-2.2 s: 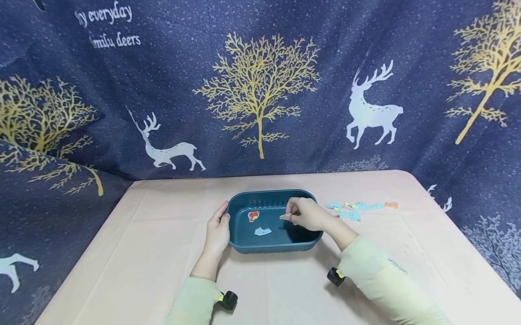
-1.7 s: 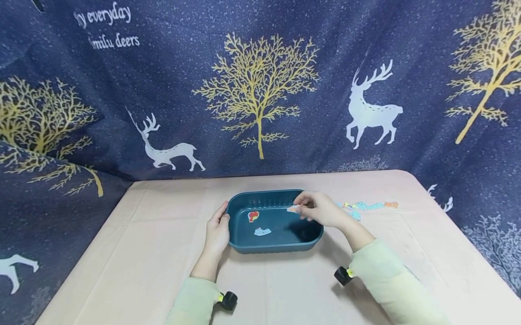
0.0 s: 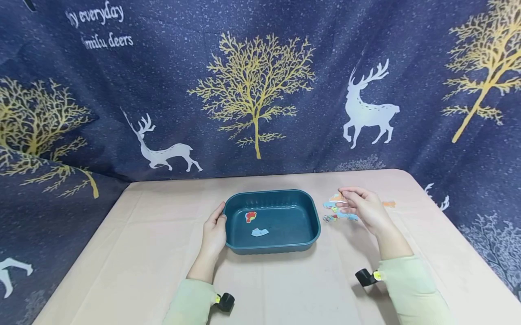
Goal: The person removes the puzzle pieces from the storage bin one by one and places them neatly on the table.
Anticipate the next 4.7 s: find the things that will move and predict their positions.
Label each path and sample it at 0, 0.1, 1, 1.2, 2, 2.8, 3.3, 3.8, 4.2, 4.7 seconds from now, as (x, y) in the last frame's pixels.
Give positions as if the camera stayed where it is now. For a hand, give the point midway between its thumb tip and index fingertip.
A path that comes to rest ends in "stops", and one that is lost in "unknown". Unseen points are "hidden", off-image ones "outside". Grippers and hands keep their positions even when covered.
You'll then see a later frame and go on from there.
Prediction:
orange puzzle piece: (337, 198) (339, 197) (358, 198) (361, 199) (367, 210) (367, 214) (369, 214) (367, 215) hidden hidden
right hand: (339, 191) (342, 190) (363, 192) (365, 195) (370, 206) (372, 209) (379, 207) (376, 204) (363, 201) (347, 196)

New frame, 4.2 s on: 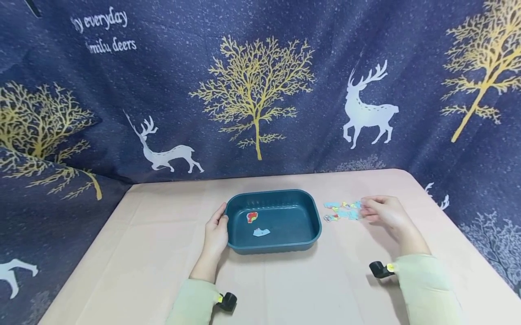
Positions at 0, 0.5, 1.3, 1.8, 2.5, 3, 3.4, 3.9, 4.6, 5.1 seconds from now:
right hand: (364, 200) (348, 196) (317, 193) (293, 197) (263, 214) (258, 222) (261, 229) (264, 232) (264, 229) (265, 224)

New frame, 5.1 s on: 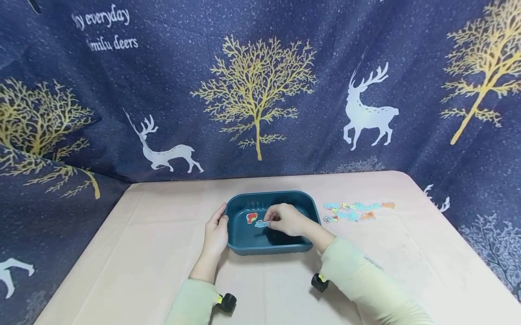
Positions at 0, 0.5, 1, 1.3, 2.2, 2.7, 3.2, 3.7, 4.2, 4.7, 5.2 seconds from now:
light blue puzzle piece: (262, 224) (270, 218) (280, 210) (285, 206) (311, 201) (328, 204) (341, 206) (359, 203) (374, 201) (380, 203) (385, 206)
right hand: (265, 225) (273, 219) (284, 210) (291, 206) (318, 202) (335, 199) (347, 201) (366, 198) (382, 195) (390, 198) (393, 202)

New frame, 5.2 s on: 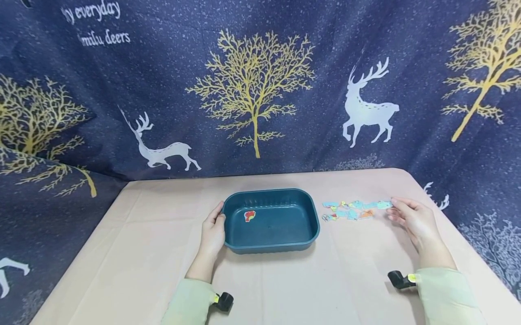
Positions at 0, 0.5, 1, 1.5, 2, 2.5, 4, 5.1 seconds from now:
right hand: (393, 200) (391, 205) (390, 208) (393, 207) (393, 203) (357, 193) (249, 208) (244, 215)

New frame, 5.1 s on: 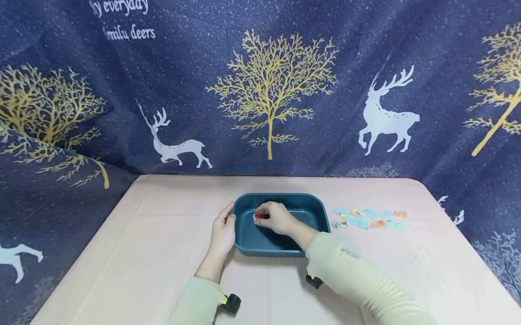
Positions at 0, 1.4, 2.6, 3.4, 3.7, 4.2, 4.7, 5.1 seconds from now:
red and yellow puzzle piece: (259, 217) (268, 218) (311, 201) (339, 200) (350, 205) (368, 210) (385, 213) (402, 215)
right hand: (254, 217) (269, 216) (313, 198) (343, 198) (353, 203) (374, 209) (392, 211) (408, 213)

